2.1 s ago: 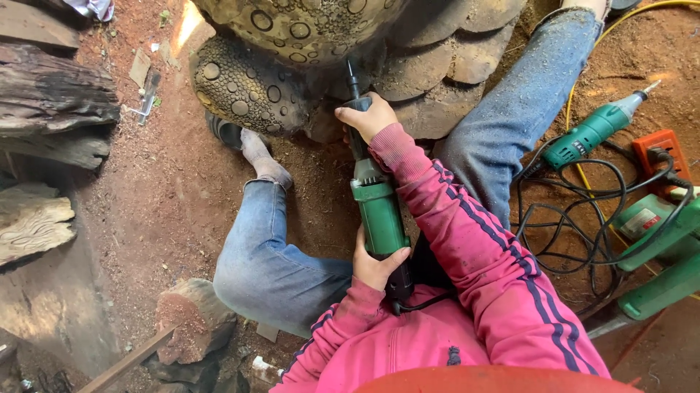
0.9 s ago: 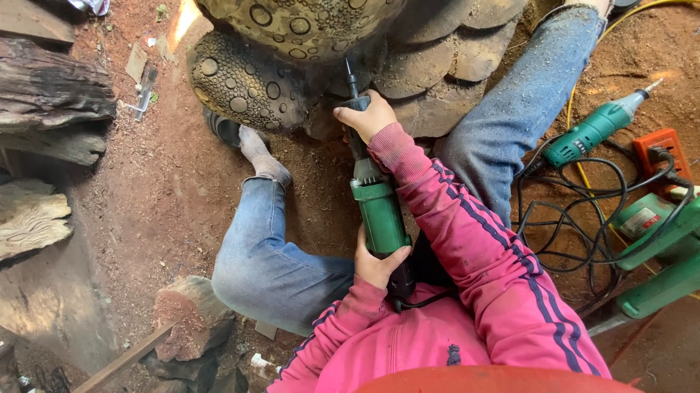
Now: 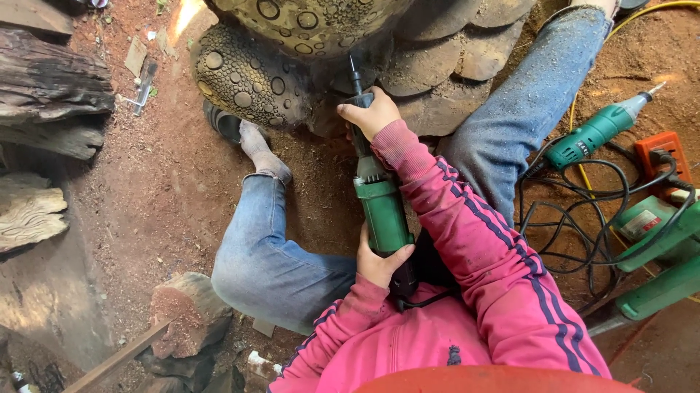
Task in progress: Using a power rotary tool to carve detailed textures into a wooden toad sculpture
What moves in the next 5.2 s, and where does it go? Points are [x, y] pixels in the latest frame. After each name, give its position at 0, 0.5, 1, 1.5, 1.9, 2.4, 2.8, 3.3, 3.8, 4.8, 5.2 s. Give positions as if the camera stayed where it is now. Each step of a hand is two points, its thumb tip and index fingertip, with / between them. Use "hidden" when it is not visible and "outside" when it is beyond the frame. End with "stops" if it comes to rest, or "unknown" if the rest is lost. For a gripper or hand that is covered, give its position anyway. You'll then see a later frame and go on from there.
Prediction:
left hand: [416, 248]/[377, 215] [417, 250]/[378, 217] [416, 249]/[376, 216] [413, 252]/[373, 216] [415, 249]/[373, 215] [408, 252]/[369, 214] [410, 249]/[368, 212] [407, 249]/[365, 211] [404, 247]/[361, 209] [404, 251]/[361, 213] [408, 255]/[367, 218]
right hand: [340, 112]/[356, 105] [337, 113]/[355, 105] [339, 111]/[356, 102] [343, 109]/[359, 102] [341, 111]/[357, 103] [339, 108]/[357, 101] [339, 109]/[357, 102] [341, 106]/[359, 100] [341, 103]/[358, 101] [328, 110]/[353, 107] [340, 113]/[356, 88]

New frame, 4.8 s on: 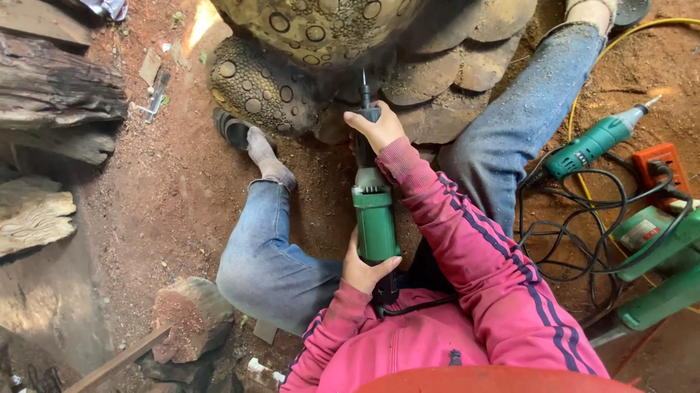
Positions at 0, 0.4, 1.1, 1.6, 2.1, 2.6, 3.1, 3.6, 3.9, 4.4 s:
right hand: [333, 118]/[357, 116] [345, 121]/[360, 98] [347, 122]/[365, 73] [348, 122]/[364, 74] [348, 120]/[364, 74] [347, 121]/[363, 76] [348, 121]/[363, 79] stops

